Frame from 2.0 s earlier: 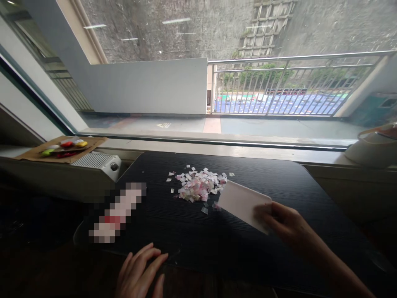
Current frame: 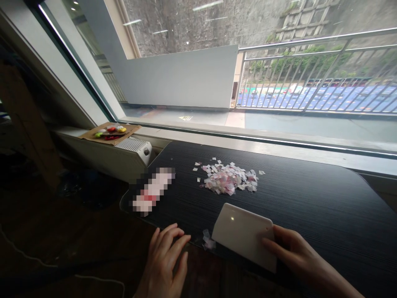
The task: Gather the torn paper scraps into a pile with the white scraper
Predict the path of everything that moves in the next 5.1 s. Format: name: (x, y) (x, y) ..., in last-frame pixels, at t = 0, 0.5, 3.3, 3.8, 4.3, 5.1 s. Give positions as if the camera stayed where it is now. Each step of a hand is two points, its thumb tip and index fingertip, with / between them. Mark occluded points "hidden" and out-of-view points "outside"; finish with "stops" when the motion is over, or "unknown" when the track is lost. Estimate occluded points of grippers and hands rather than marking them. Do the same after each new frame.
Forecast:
white plastic scraper: (245, 235) (242, 234) (266, 211) (262, 216) (252, 234) (253, 222)
right hand: (258, 238)/(250, 239) (257, 238)/(250, 241) (283, 222)/(270, 223) (284, 230)/(270, 226) (276, 243)/(261, 239) (270, 232)/(263, 233)

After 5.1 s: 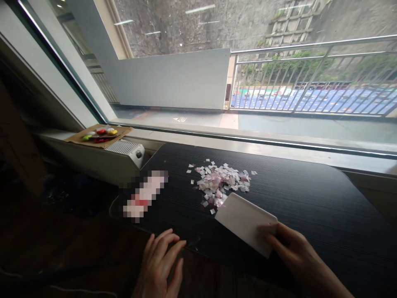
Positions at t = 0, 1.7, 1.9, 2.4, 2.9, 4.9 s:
white plastic scraper: (246, 223) (252, 231) (247, 221) (260, 231) (256, 219) hidden
right hand: (262, 232)/(256, 233) (273, 246)/(265, 239) (270, 242)/(262, 237) (277, 244)/(269, 241) (273, 234)/(265, 232) unknown

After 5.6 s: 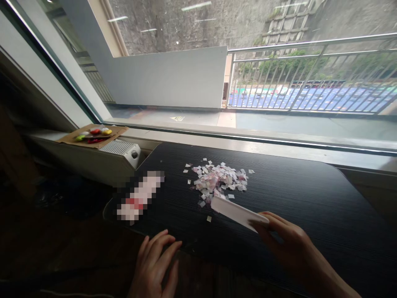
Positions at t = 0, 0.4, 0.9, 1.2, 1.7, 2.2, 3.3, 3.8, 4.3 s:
white plastic scraper: (238, 214) (247, 216) (267, 229) (270, 232) (267, 227) (250, 244) hidden hidden (248, 230)
left hand: (172, 261)/(181, 244) (170, 260)/(179, 243) (174, 255)/(184, 239) (174, 257)/(183, 239) (173, 258)/(184, 238) (174, 257)/(186, 239) stops
right hand: (258, 226)/(249, 227) (268, 230)/(260, 231) (281, 240)/(272, 239) (285, 240)/(277, 240) (282, 243)/(277, 243) (269, 256)/(262, 258) unknown

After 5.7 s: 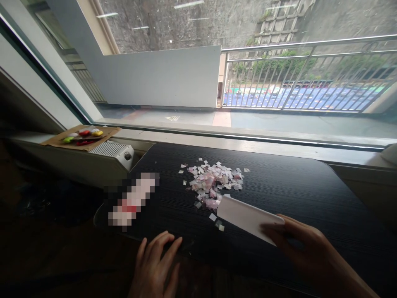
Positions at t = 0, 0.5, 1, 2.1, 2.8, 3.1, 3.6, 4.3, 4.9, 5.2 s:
white plastic scraper: (249, 219) (251, 233) (234, 226) (256, 246) (262, 223) (255, 228) (270, 251) (270, 247) (277, 244) (270, 233)
right hand: (263, 230)/(258, 232) (270, 239)/(264, 244) (253, 233)/(253, 244) (283, 256)/(281, 268) (282, 233)/(281, 233) (271, 229)/(273, 229) (290, 252)/(295, 255) (292, 251)/(288, 248) (299, 252)/(300, 251) (292, 242)/(294, 245)

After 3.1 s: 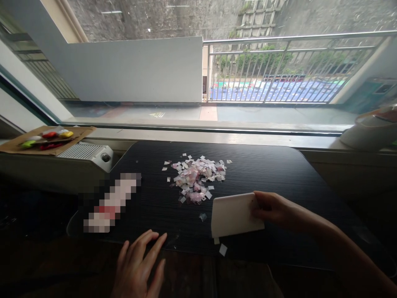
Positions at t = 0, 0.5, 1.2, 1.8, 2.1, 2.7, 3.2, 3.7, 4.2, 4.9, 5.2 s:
white plastic scraper: (237, 214) (250, 232) (249, 230) (256, 226) (249, 217) (232, 196) (227, 210) (231, 211) (227, 214) (232, 222) (221, 229)
right hand: (251, 213)/(253, 213) (266, 231)/(270, 233) (267, 230)/(264, 228) (273, 230)/(275, 229) (267, 222)/(269, 224) (243, 205)/(243, 203) (239, 216)/(238, 215) (243, 217)/(242, 214) (240, 221)/(237, 217) (244, 227)/(245, 230) (236, 231)/(236, 233)

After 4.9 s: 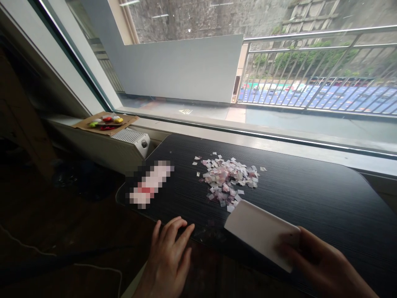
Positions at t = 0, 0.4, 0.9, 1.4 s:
white plastic scraper: (262, 233) (248, 237) (242, 239) (247, 223)
right hand: (278, 243)/(277, 246) (267, 245)/(265, 246) (258, 244)/(259, 251) (261, 238)/(260, 236)

